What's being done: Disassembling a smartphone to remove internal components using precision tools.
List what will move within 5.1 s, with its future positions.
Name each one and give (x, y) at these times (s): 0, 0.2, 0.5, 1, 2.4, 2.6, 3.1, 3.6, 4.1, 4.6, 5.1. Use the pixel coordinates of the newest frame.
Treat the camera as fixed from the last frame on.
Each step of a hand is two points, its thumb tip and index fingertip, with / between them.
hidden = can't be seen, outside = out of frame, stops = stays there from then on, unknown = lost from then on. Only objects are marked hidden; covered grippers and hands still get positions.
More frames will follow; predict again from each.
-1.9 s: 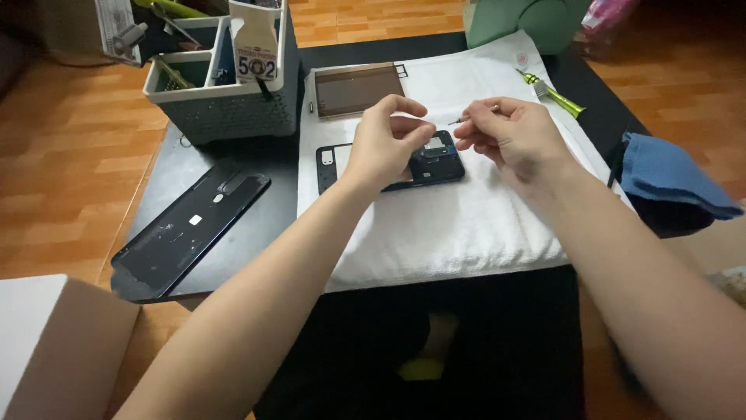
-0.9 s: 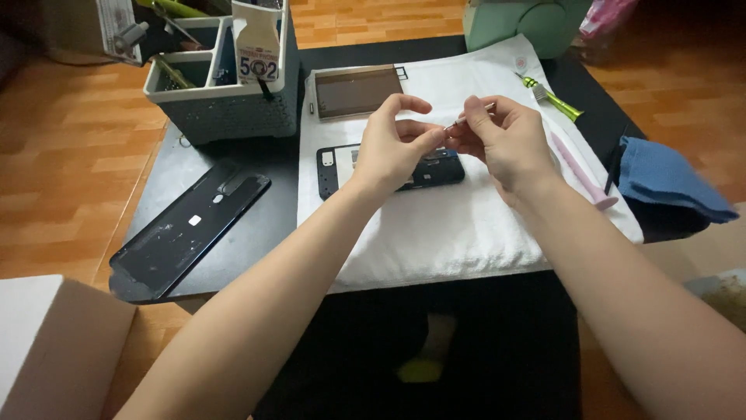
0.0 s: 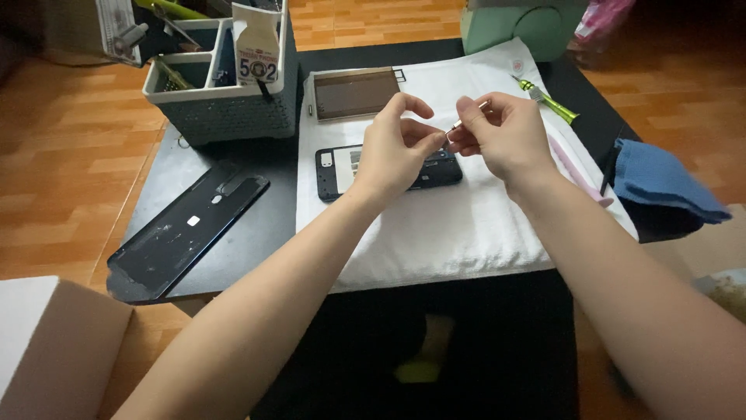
small silver screwdriver: (467, 118) (471, 118) (474, 120) (477, 121) (465, 161) (468, 161) (464, 161) (458, 162) hidden hidden hidden
left hand: (442, 139)/(433, 115) (444, 134)/(432, 117) (450, 140)/(440, 128) (455, 142)/(447, 125) (401, 150)/(400, 138) stops
right hand: (455, 96)/(457, 120) (466, 93)/(461, 121) (473, 97)/(466, 122) (477, 99)/(471, 123) (444, 151)/(455, 165) (448, 156)/(468, 169) (466, 157)/(495, 170) (449, 151)/(466, 150) (466, 166)/(467, 157) (451, 170)/(465, 168) (458, 165)/(466, 163)

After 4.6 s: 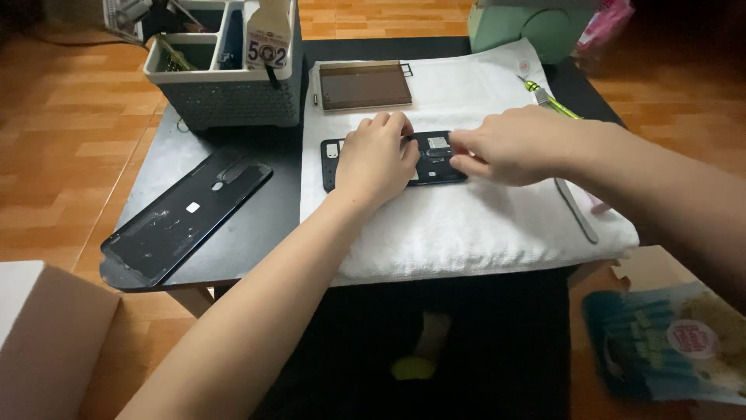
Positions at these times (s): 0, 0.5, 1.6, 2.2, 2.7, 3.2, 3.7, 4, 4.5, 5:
opened black smartphone: (394, 161) (395, 160) (397, 163) (401, 163) (453, 144) (464, 151) (458, 151) stops
small silver screwdriver: hidden hidden hidden (514, 144) (558, 107) (511, 104) (469, 124) stops
left hand: (409, 144)/(407, 136) (409, 145)/(407, 136) (427, 156)/(411, 131) (434, 197)/(413, 130) (482, 184)/(469, 116) (471, 149)/(458, 112) (317, 123)/(325, 106) (326, 121)/(326, 100) (327, 116)/(325, 100) (330, 105)/(325, 98)
right hand: (461, 164)/(473, 164) (467, 160)/(474, 159) (465, 157)/(480, 161) (499, 135)/(504, 155) (534, 103)/(547, 108) (499, 93)/(498, 104) (455, 116)/(460, 129) (455, 120)/(455, 131) stops

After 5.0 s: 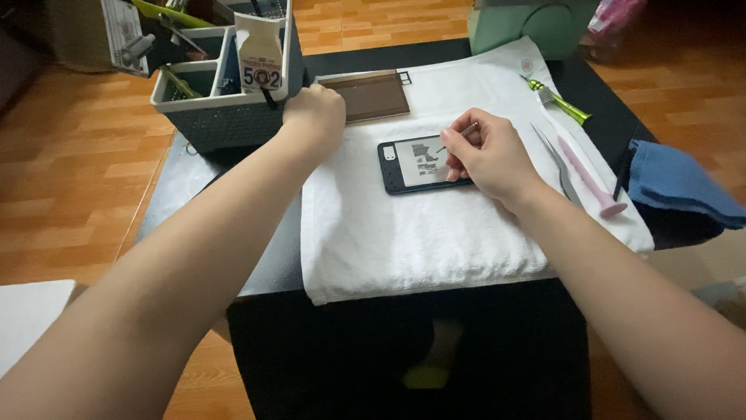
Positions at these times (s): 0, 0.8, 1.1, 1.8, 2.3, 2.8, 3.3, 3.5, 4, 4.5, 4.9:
left hand: (326, 119)/(321, 113) (329, 124)/(327, 119) (325, 127)/(323, 121) (327, 121)/(325, 113) (328, 123)/(324, 118) (336, 119)/(331, 114) (328, 114)/(331, 122) (326, 119)/(330, 121) (324, 123)/(328, 121) (327, 120)/(328, 113) (345, 134)/(349, 122)

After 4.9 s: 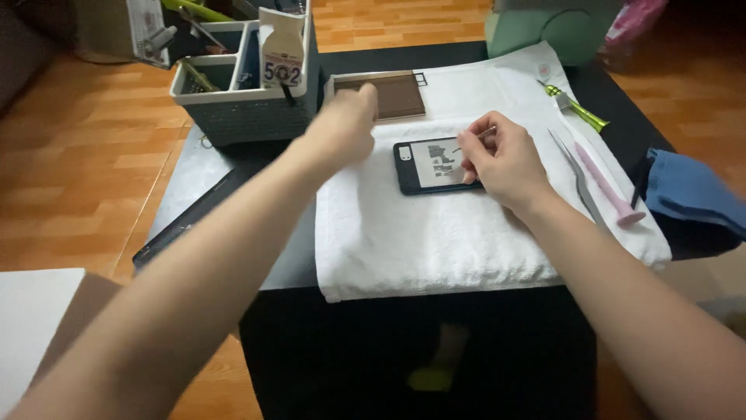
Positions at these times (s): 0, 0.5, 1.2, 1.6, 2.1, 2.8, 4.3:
small silver screwdriver: (473, 139) (446, 121) (428, 121) (427, 123) (420, 121) (413, 118) (397, 123)
left hand: (362, 132)/(366, 121) (395, 146)/(396, 129) (403, 151)/(389, 122) (402, 154)/(391, 124) (399, 148)/(387, 121) (393, 150)/(372, 122) (393, 157)/(363, 132)
right hand: (462, 138)/(462, 144) (427, 111)/(434, 127) (411, 108)/(415, 126) (410, 108)/(414, 126) (400, 102)/(410, 128) (391, 105)/(405, 125) (378, 115)/(389, 129)

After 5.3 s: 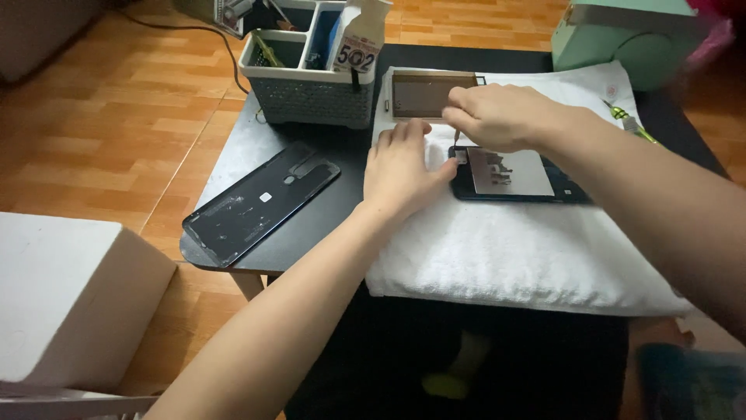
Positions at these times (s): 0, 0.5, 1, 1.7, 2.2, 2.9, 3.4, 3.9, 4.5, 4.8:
small silver screwdriver: (458, 131) (456, 138) (455, 142) (457, 141) (455, 143) (454, 143) (464, 140) (475, 136) (527, 136) (527, 139)
left hand: (457, 159)/(425, 134) (453, 160)/(424, 133) (456, 160)/(426, 135) (454, 161)/(424, 135) (455, 160)/(423, 136) (456, 160)/(426, 137) (452, 163)/(426, 139) (411, 130)/(407, 113) (401, 125)/(408, 109) (402, 126)/(407, 105)
right hand: (444, 107)/(458, 123) (447, 125)/(454, 123) (438, 131)/(475, 143) (457, 131)/(471, 141) (452, 130)/(459, 135) (449, 130)/(446, 126) (444, 140)/(468, 132) (466, 126)/(469, 133) (509, 130)/(506, 138) (507, 132)/(506, 140)

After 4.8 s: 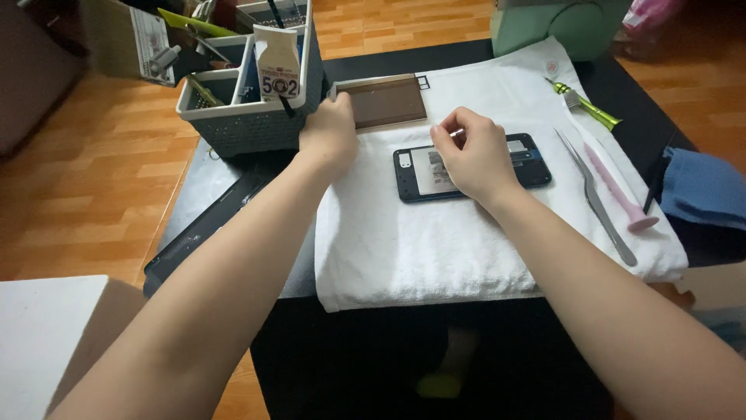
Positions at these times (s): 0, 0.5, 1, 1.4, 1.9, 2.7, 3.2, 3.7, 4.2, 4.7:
left hand: (343, 140)/(345, 119) (335, 148)/(340, 125) (342, 144)/(343, 122) (338, 144)/(341, 123) (328, 141)/(329, 134) (342, 142)/(343, 142) (347, 141)/(351, 138) (344, 150)/(349, 149) (352, 145)/(360, 137) (358, 141)/(362, 138)

